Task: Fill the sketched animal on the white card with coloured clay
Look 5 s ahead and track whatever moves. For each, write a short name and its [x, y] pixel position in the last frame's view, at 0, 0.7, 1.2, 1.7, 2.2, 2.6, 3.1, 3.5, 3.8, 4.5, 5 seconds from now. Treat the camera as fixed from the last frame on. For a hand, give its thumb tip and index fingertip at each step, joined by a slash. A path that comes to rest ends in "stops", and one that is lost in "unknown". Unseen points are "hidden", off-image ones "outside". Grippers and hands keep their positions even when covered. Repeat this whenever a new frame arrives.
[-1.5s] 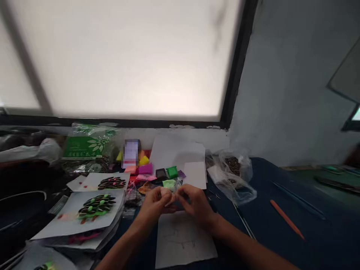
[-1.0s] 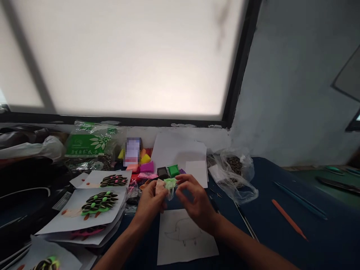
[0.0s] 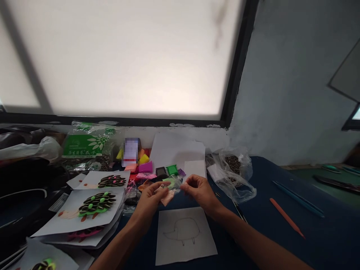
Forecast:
white card with animal sketch: [184, 234] [184, 234] [180, 239] [179, 214] stops
packet of peach clay: [168, 196] [155, 192] [146, 190] stops
left hand: [172, 185]/[171, 184] [150, 188]/[160, 177] [163, 208]/[166, 211] [159, 223]/[157, 228] [173, 240]/[186, 208] [176, 228]/[186, 209] [172, 208]/[185, 205] [171, 209]/[184, 204] [170, 210]/[184, 203] [171, 209]/[184, 204] [168, 210]/[183, 196]
right hand: [180, 183]/[186, 187] [171, 203]/[173, 208] [179, 218]/[177, 222] [184, 213]/[183, 216] [183, 217]/[183, 219] [184, 218]/[185, 225] [187, 229]/[181, 232] [186, 236]/[181, 240] [186, 236]/[184, 244] [191, 220]/[186, 226] [191, 220]/[183, 223]

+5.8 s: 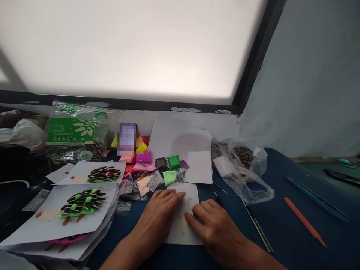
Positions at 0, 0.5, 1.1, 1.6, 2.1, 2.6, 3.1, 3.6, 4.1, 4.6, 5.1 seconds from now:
right hand: [193, 220]/[186, 218] [199, 219]/[185, 220] [196, 222]/[183, 223] [204, 219]/[183, 212] [193, 220]/[183, 221] [203, 218]/[181, 208] [199, 219]/[184, 219] [199, 223]/[189, 231] [193, 237]/[184, 236] [193, 239]/[184, 243] [190, 237]/[182, 242]

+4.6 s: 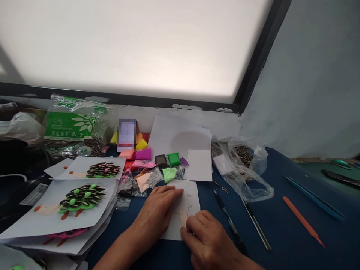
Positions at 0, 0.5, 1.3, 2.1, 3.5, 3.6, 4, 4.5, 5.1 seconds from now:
right hand: [192, 235]/[184, 239] [190, 233]/[182, 238] [202, 231]/[187, 226] [194, 232]/[181, 228] [196, 237]/[182, 235] [196, 235]/[181, 230] [191, 233]/[179, 218] [192, 229]/[182, 216] [190, 233]/[181, 233]

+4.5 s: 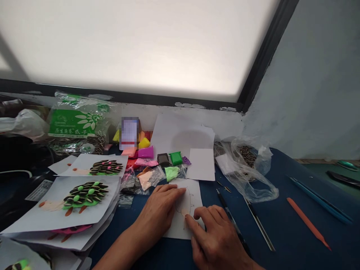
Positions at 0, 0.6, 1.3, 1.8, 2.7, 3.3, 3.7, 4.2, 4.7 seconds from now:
right hand: [195, 228]/[184, 215] [193, 233]/[184, 232] [196, 232]/[186, 235] [198, 228]/[186, 222] [195, 238]/[183, 236] [197, 233]/[184, 227] [196, 232]/[184, 229] [195, 231]/[184, 226] [194, 234]/[183, 234]

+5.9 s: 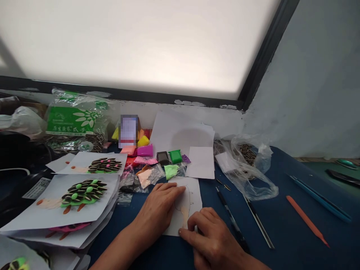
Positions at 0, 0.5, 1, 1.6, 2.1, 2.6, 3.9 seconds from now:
white card with animal sketch: [184, 206] [184, 206] [185, 206] [190, 237] [185, 241] [181, 239] [181, 239]
small piece of peach clay: [184, 214] [186, 215] [186, 215] [186, 215] [186, 215] [175, 253] [173, 253]
left hand: [169, 201]/[187, 189] [168, 193]/[184, 181] [172, 196]/[172, 194] [174, 200]/[190, 189] [175, 202]/[179, 198] [179, 200]/[183, 203] [182, 204]/[188, 203]
right hand: [197, 238]/[182, 235] [200, 216]/[202, 228] [207, 225]/[200, 230] [207, 198]/[200, 193] [208, 207]/[204, 207] [197, 246]/[180, 249] [192, 248]/[182, 251]

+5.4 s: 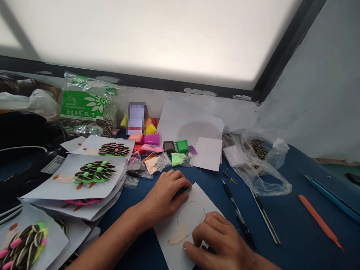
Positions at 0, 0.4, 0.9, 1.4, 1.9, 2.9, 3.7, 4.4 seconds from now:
white card with animal sketch: [186, 225] [186, 225] [186, 225] [186, 225] [186, 225] [186, 225] [183, 236] [186, 230]
left hand: [186, 193]/[192, 191] [188, 193]/[195, 192] [188, 193]/[195, 192] [188, 193]/[195, 192] [187, 192]/[195, 192] [186, 192]/[192, 194] [179, 174]/[184, 171] [182, 196]/[182, 193]
right hand: [196, 246]/[185, 248] [189, 258]/[177, 243] [189, 259]/[175, 245] [194, 257]/[182, 245] [202, 239]/[185, 238] [198, 242]/[182, 228] [191, 205]/[178, 195] [203, 199]/[200, 200]

